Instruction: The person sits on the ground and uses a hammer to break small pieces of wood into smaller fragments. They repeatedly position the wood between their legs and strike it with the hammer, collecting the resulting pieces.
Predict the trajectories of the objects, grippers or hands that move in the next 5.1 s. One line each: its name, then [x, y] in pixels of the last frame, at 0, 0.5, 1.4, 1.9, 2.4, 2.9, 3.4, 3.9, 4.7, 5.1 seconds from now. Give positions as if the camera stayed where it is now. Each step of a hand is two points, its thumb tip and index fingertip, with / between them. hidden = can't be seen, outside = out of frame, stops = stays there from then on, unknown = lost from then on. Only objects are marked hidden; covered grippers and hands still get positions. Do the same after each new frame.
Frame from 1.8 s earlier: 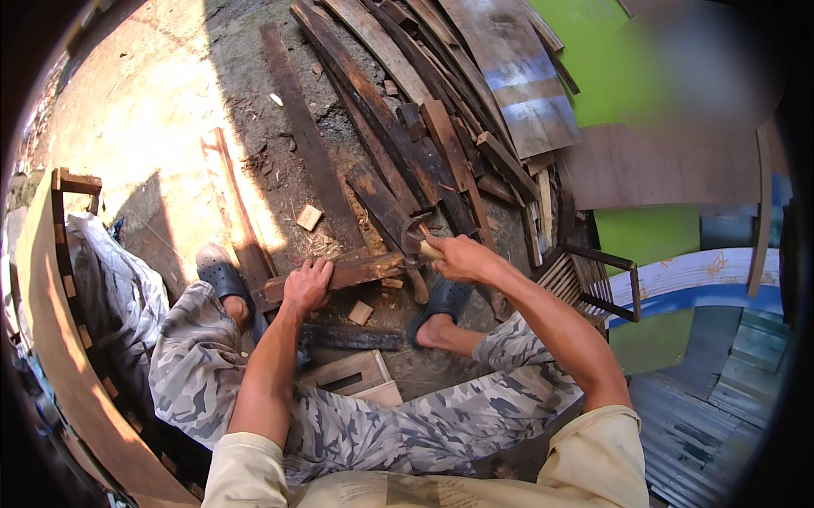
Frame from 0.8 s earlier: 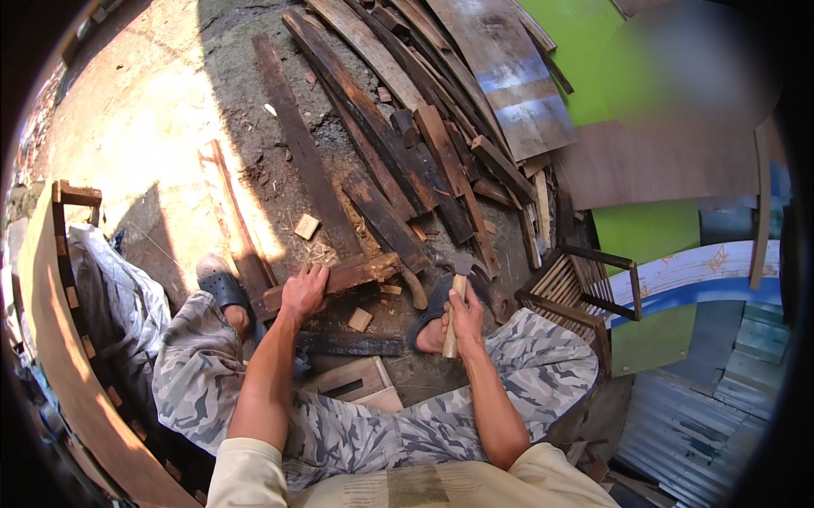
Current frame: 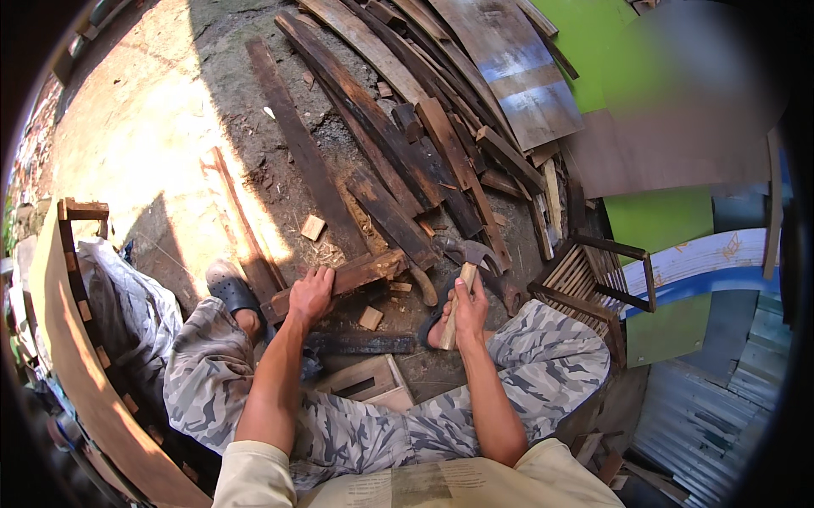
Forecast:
claw hammer with wooden handle: [466, 278] [422, 325] [396, 321] [400, 342] [455, 292] [478, 267] [467, 241] [454, 264] [408, 245] [432, 239]
right hand: [457, 279]/[466, 265] [421, 338]/[422, 308] [408, 334]/[396, 310] [410, 347]/[389, 329] [468, 283]/[450, 280] [480, 262]/[470, 269] [464, 238]/[459, 241] [450, 269]/[452, 268] [415, 255]/[419, 241] [431, 250]/[438, 244]

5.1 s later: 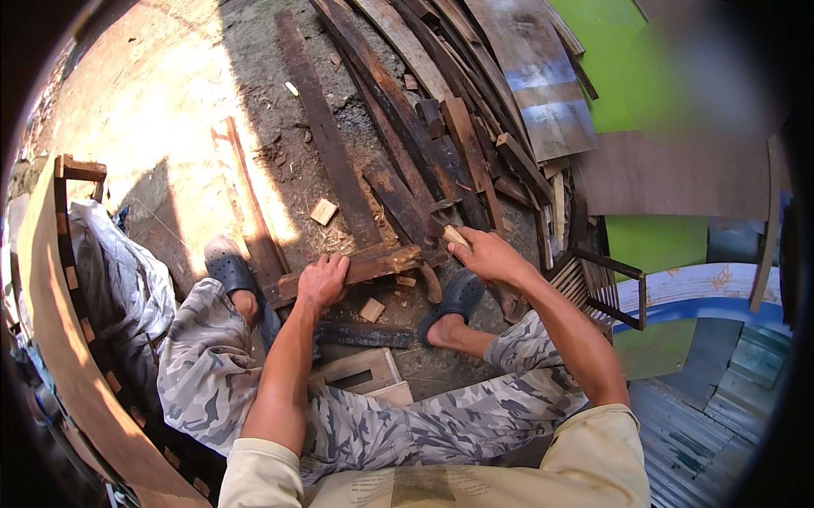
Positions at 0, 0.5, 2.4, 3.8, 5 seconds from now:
claw hammer with wooden handle: [453, 236] [490, 283] [491, 296] [485, 262] [428, 228]
left hand: [343, 285]/[341, 265] [342, 282]/[339, 260] [344, 260]/[347, 241] [351, 270]/[353, 245] [355, 270]/[360, 243]
right hand: [451, 248]/[457, 242] [485, 286]/[482, 281] [484, 302]/[477, 290] [477, 262]/[471, 261] [439, 245]/[439, 230]

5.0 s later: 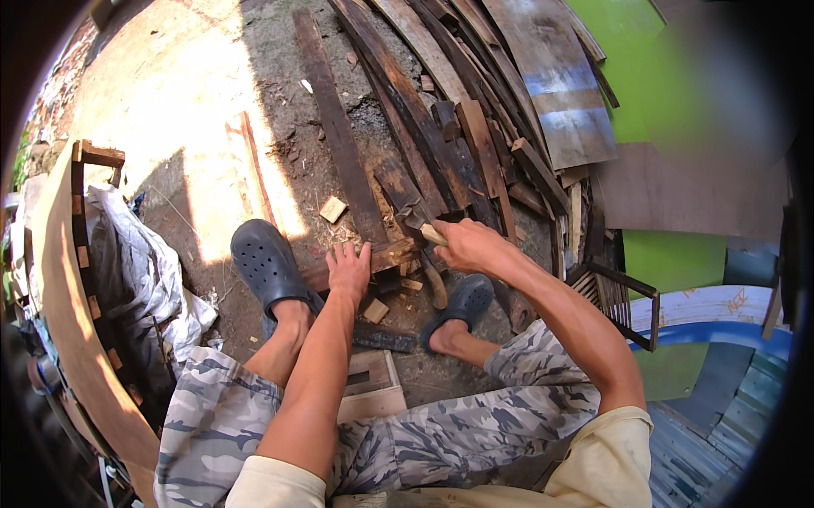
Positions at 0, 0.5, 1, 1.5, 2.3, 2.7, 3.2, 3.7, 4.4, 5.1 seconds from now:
claw hammer with wooden handle: [430, 231] [477, 243] [482, 253] [473, 264] [447, 277] [423, 288] [447, 251] [433, 260] [410, 272] [408, 276]
right hand: [440, 248]/[441, 233] [469, 251]/[469, 245] [471, 260]/[467, 258] [465, 264]/[462, 263] [453, 269]/[452, 266] [418, 293]/[419, 281] [441, 264]/[454, 238] [433, 279]/[438, 243] [410, 298]/[410, 260] [405, 307]/[407, 267]

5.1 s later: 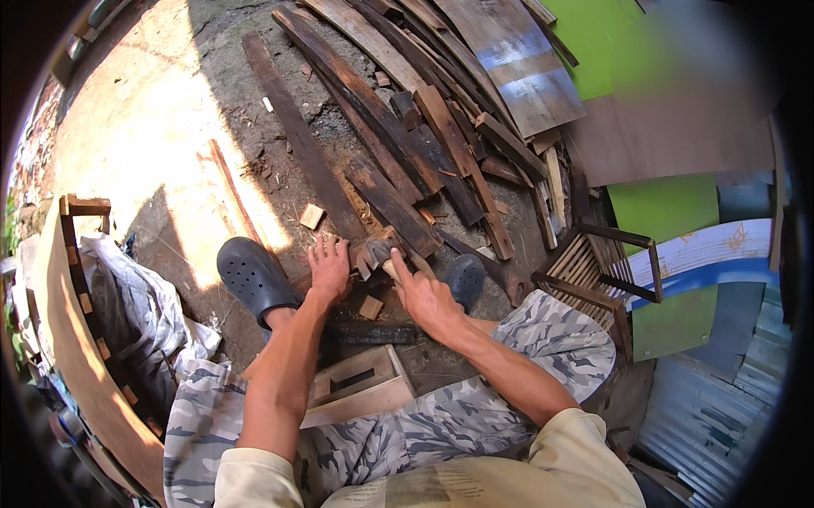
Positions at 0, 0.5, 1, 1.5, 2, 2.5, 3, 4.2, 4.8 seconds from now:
claw hammer with wooden handle: [389, 267] [376, 278] [358, 302] [383, 264] [377, 312] [405, 258] [420, 242] [410, 236] [422, 248]
short brown wooden plank: [343, 267] [344, 261] [340, 260] [345, 260] [341, 259] [346, 255] [341, 253] [346, 242] [349, 241]
right hand: [392, 298]/[386, 258] [387, 300]/[378, 260] [378, 304]/[371, 272] [395, 286]/[397, 263] [398, 295]/[396, 279] [409, 279]/[412, 264] [423, 263]/[430, 249] [408, 259]/[417, 245] [409, 257]/[416, 239]

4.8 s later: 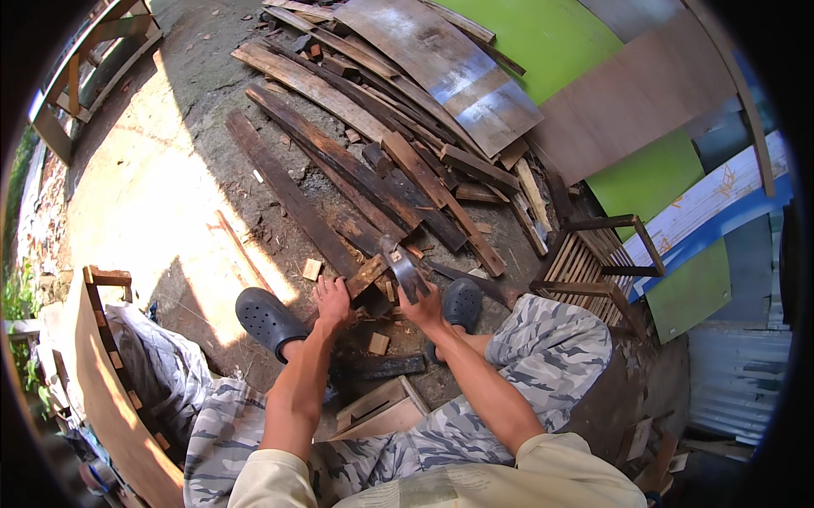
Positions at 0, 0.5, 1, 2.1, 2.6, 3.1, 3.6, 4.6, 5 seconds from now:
claw hammer with wooden handle: [410, 278] [457, 308] [482, 297] [409, 318] [449, 300] [465, 317] [452, 333] [480, 305] [484, 295]
short brown wooden plank: [350, 286] [348, 289] [338, 318] [371, 389] [390, 331] [373, 347] [370, 352] [373, 347] [380, 332]
left hand: [346, 309]/[337, 279] [354, 295]/[330, 277] [331, 293]/[322, 279] [353, 322]/[382, 326] [386, 355]/[370, 325] [372, 362]/[360, 347] [374, 369]/[359, 348] [362, 370]/[357, 347] [362, 349]/[362, 326]
right hand: [400, 288]/[403, 272] [450, 326]/[458, 313] [459, 310]/[463, 308] [378, 350]/[386, 316] [425, 287]/[435, 284] [450, 313]/[450, 318] [437, 341]/[442, 348] [484, 328]/[491, 307] [489, 317]/[495, 298]

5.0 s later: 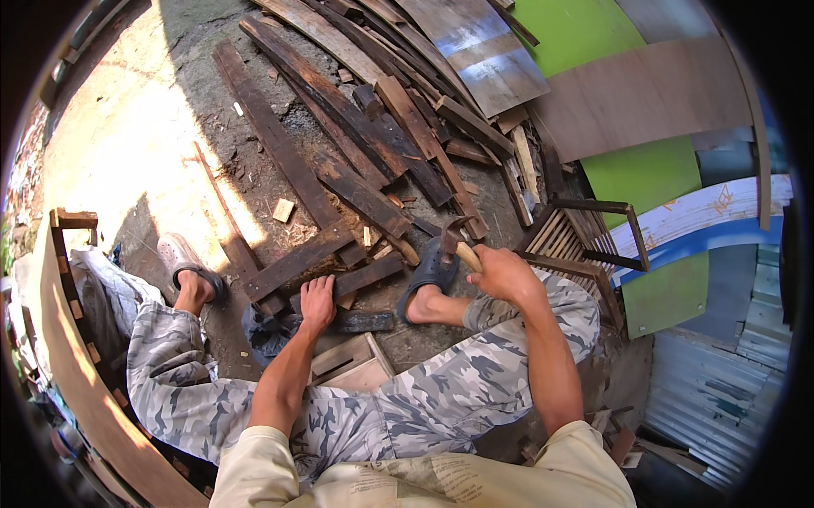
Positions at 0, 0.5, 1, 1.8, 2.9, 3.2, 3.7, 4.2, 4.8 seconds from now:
claw hammer with wooden handle: [468, 255] [451, 269] [454, 264] [442, 268] [451, 264] [437, 280] [423, 298] [418, 273] [415, 263]
short black wooden batten: [347, 321] [347, 321] [347, 321] [341, 320] [329, 296] [334, 286] stops
left hand: [330, 300]/[332, 275] [323, 292]/[325, 271] [321, 299]/[321, 274] [344, 325]/[345, 312] [323, 315]/[317, 281] [327, 305]/[322, 272] [333, 306]/[330, 272] [332, 311]/[329, 275] [330, 312]/[327, 277]
right hand: [471, 280]/[480, 260] [462, 293]/[468, 274] [465, 289]/[470, 269] [456, 290]/[457, 270] [461, 288]/[467, 268] [447, 304]/[454, 285] [437, 303]/[438, 289] [434, 276]/[435, 262] [433, 267]/[436, 254]

